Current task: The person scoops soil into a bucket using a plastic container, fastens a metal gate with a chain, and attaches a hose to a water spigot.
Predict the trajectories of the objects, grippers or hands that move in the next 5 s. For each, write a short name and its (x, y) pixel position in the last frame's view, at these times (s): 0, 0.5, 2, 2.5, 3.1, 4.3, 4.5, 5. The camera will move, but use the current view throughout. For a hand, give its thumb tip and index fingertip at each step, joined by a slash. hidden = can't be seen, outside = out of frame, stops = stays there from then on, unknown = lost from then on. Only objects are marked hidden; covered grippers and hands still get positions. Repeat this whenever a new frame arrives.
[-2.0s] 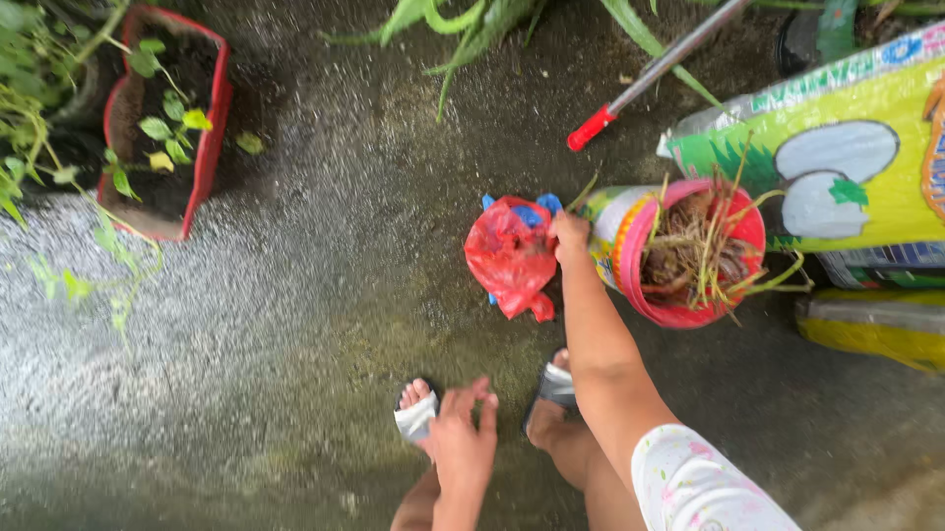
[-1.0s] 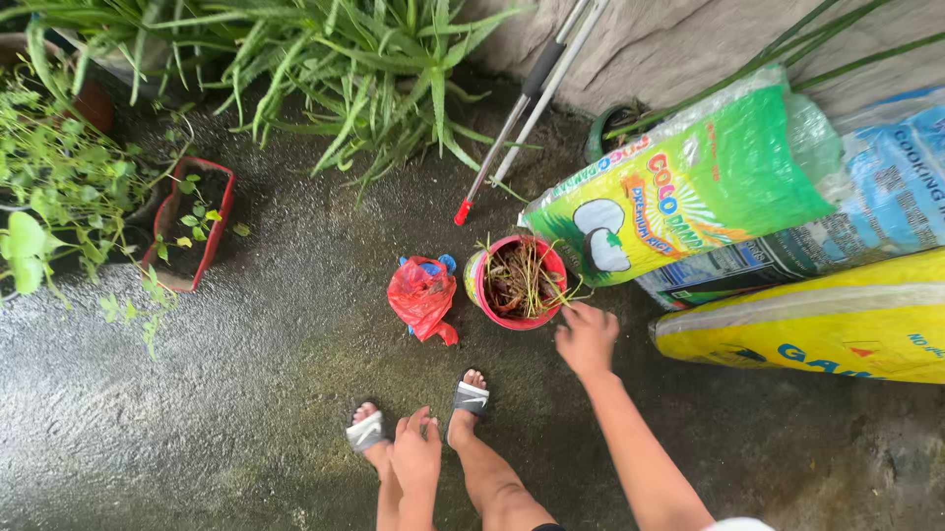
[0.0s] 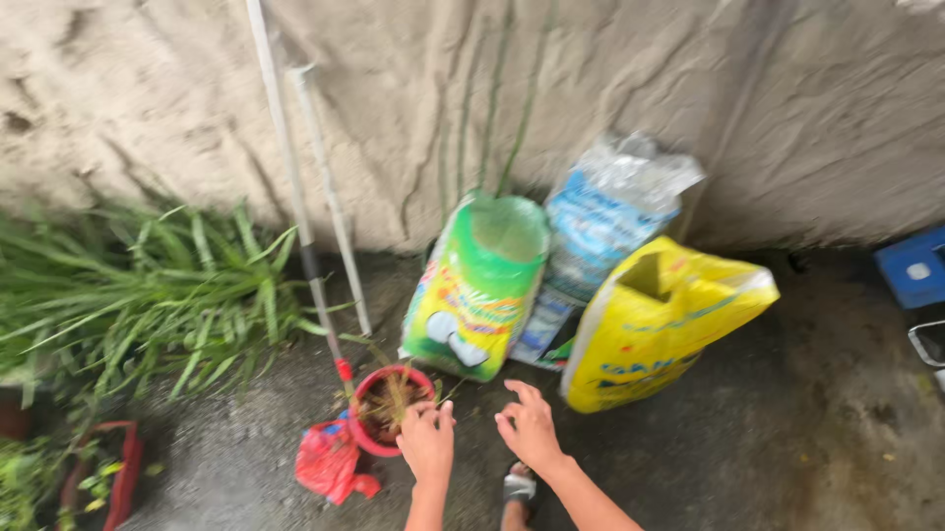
clear plastic container: hidden hidden (587, 207) (579, 227) (593, 215) (588, 249) (589, 242) (649, 171)
blue and white soil sack: (602, 236) (602, 236) (598, 236) (596, 235) (599, 241) (588, 258) stops
left hand: (450, 407)/(450, 423) (544, 258)/(542, 245) (581, 203)/(572, 179) (588, 197)/(579, 171) (592, 201)/(584, 177) (594, 225)/(575, 194) (592, 223)/(573, 188) (594, 198)/(580, 180)
right hand: (501, 414)/(507, 409) (692, 207)/(693, 186) (591, 231)/(600, 190) (593, 255)/(584, 217) (610, 237)/(599, 202) (611, 262)/(593, 251) (609, 252)/(596, 248) (669, 187)/(655, 167)

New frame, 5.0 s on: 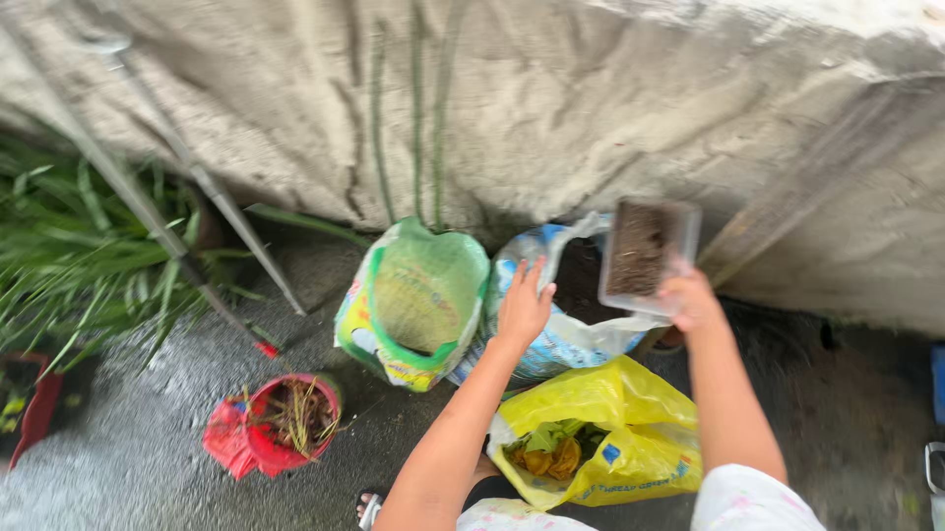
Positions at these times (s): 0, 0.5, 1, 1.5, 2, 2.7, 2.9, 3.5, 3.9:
clear plastic container: (650, 255) (431, 330) (328, 405) (324, 387) (301, 406) (306, 407) (290, 409) (303, 390) (383, 354)
blue and white soil sack: (561, 304) (607, 261) stops
left hand: (546, 291)/(538, 259) (344, 407)/(318, 387) outside outside outside outside outside (309, 519)/(298, 506) (364, 439)/(361, 422)
right hand: (664, 291)/(663, 248) (468, 358)/(447, 300) (328, 410)/(329, 375) (322, 395)/(326, 362) (299, 418)/(299, 385) (312, 424)/(303, 394) (299, 425)/(289, 397) (303, 396)/(313, 362) (412, 369)/(404, 340)

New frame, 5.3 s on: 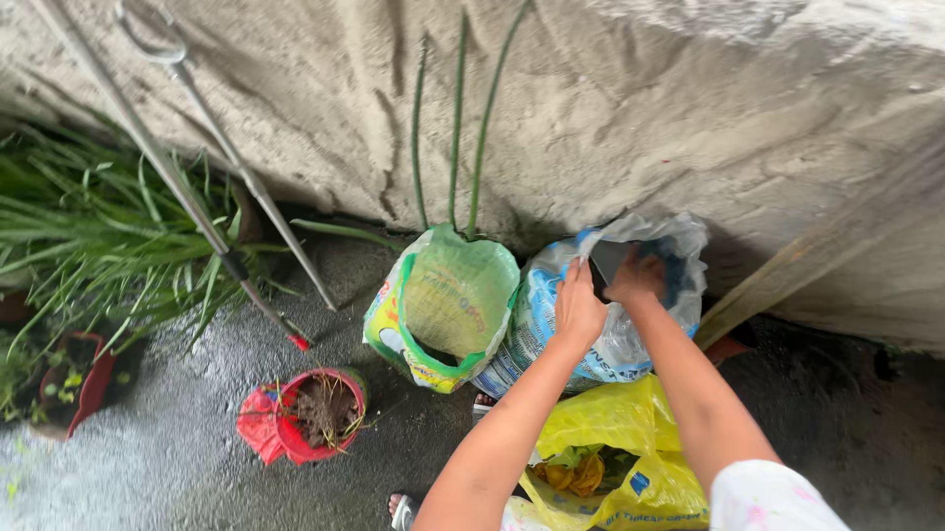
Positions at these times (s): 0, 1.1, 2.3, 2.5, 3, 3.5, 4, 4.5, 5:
clear plastic container: (613, 261) hidden (473, 294) (374, 381) (339, 412) (330, 398) (294, 396) (318, 396) (322, 394)
blue and white soil sack: (608, 307) (585, 310) (591, 317) stops
left hand: (593, 303)/(582, 263) (610, 305)/(605, 262) (450, 407)/(451, 388) (388, 466)/(387, 451) outside/(353, 528) outside/(335, 528) outside/(336, 525) (363, 513)/(359, 501) (371, 489)/(371, 481)
right hand: (606, 292)/(630, 249) (605, 304)/(600, 275) (507, 333)/(488, 270) (397, 384)/(388, 347) (351, 427)/(340, 401) (337, 419)/(329, 390) (312, 418)/(298, 390) (327, 411)/(318, 380) (329, 407)/(321, 373)

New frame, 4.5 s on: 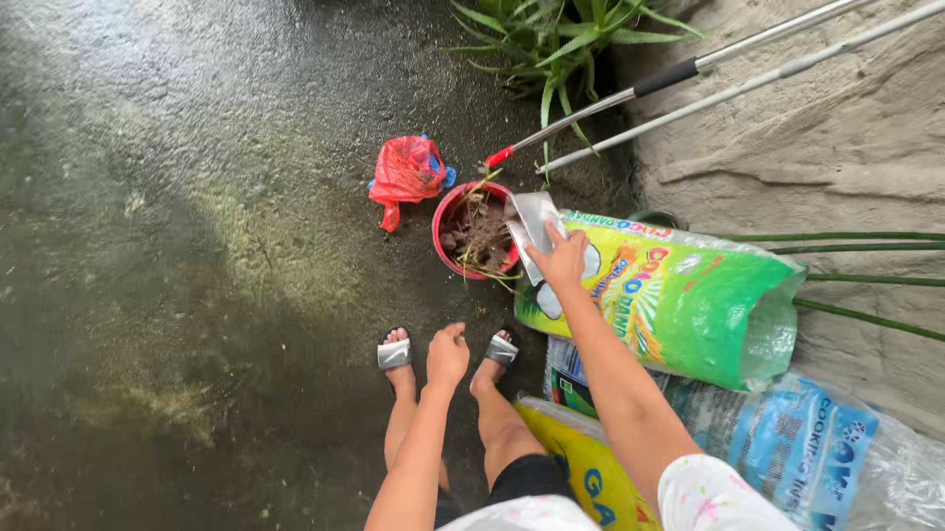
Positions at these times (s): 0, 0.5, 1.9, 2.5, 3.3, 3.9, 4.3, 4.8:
clear plastic container: (536, 229) (553, 236) (528, 224) (536, 219) (522, 213) (555, 225) (698, 308) outside
left hand: (460, 339)/(461, 326) (485, 334)/(485, 326) (434, 263)/(435, 257) (452, 230)/(450, 227) (437, 243)/(439, 245) (431, 267)/(434, 275) (478, 288)/(467, 273) (677, 329)/(682, 314)
right hand: (528, 246)/(550, 219) (549, 252)/(570, 221) (528, 240)/(544, 211) (537, 236)/(556, 210) (513, 240)/(528, 207) (543, 245)/(568, 217) (745, 338)/(705, 321) outside

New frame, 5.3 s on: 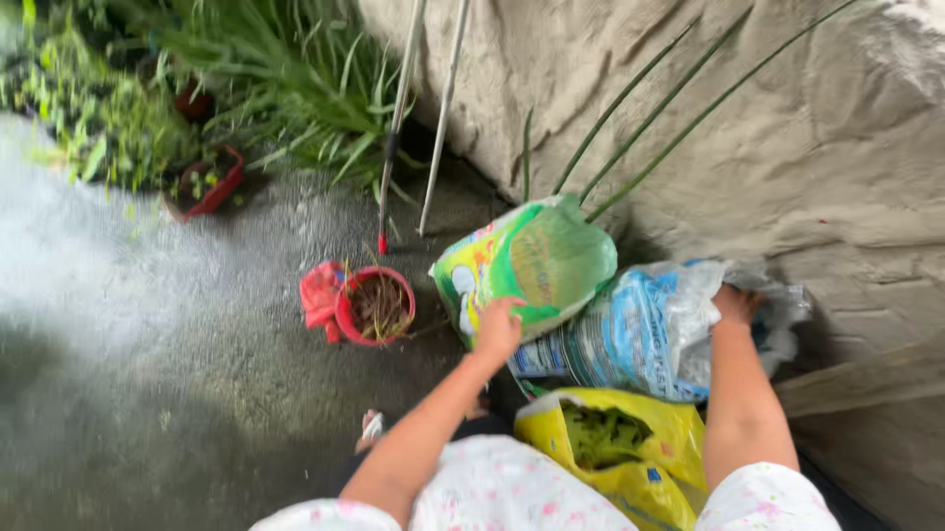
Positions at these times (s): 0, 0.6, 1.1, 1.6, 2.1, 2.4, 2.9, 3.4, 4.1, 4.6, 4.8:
clear plastic container: hidden hidden (680, 322) (656, 314) (655, 330) (715, 326) (744, 291) (431, 299) (400, 288) (402, 308) (384, 312)
left hand: (513, 316)/(520, 302) (705, 337)/(716, 324) (634, 318)/(648, 307) (631, 307)/(647, 284) (636, 314)/(654, 283) (654, 308)/(665, 279) (544, 296)/(555, 273) (375, 357)/(371, 338) (330, 391)/(326, 377) stops
right hand: (694, 293)/(708, 288) (630, 329)/(644, 313) (670, 360)/(689, 347) (657, 330)/(673, 310) (646, 360)/(647, 335) (705, 370)/(728, 334) (746, 341)/(767, 292) (454, 309)/(454, 278) (393, 304)/(410, 277) (401, 332)/(408, 302) (388, 335)/(391, 304)

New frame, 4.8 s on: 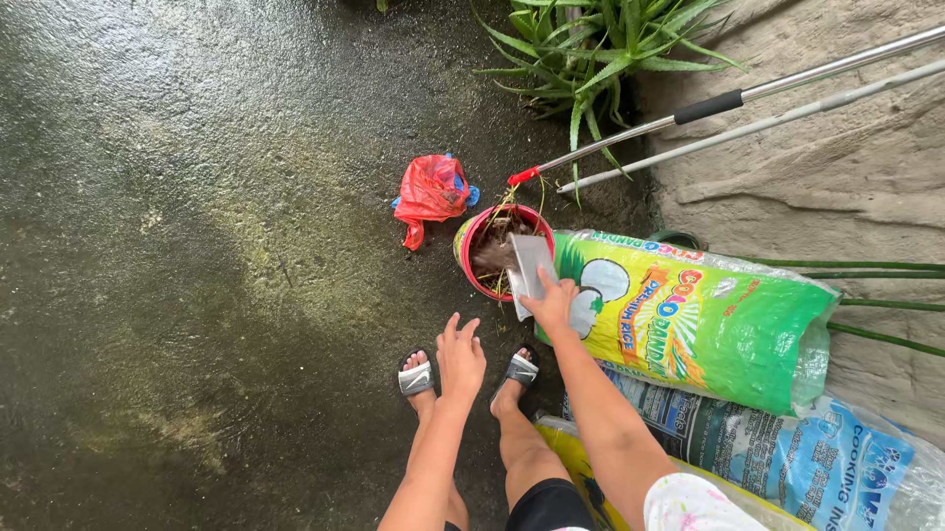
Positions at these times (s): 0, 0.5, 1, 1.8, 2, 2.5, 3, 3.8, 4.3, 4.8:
clear plastic container: (532, 273) (549, 272) (571, 260) (668, 302) (740, 324) outside hidden hidden hidden hidden
left hand: (476, 342)/(476, 321) (469, 357)/(469, 337) (486, 355)/(485, 332) (563, 363)/(564, 337) (604, 356)/(608, 332) (721, 367)/(732, 343) (748, 387)/(766, 367) (666, 418)/(683, 392) (376, 406)/(371, 381) (336, 318)/(332, 297)
right hand: (522, 300)/(544, 269) (545, 309)/(559, 272) (562, 299)/(580, 260) (654, 337)/(697, 300) (780, 374)/(773, 335) outside (812, 455)/(844, 456) (737, 400)/(749, 396) (541, 408)/(540, 389) (455, 262)/(449, 259)

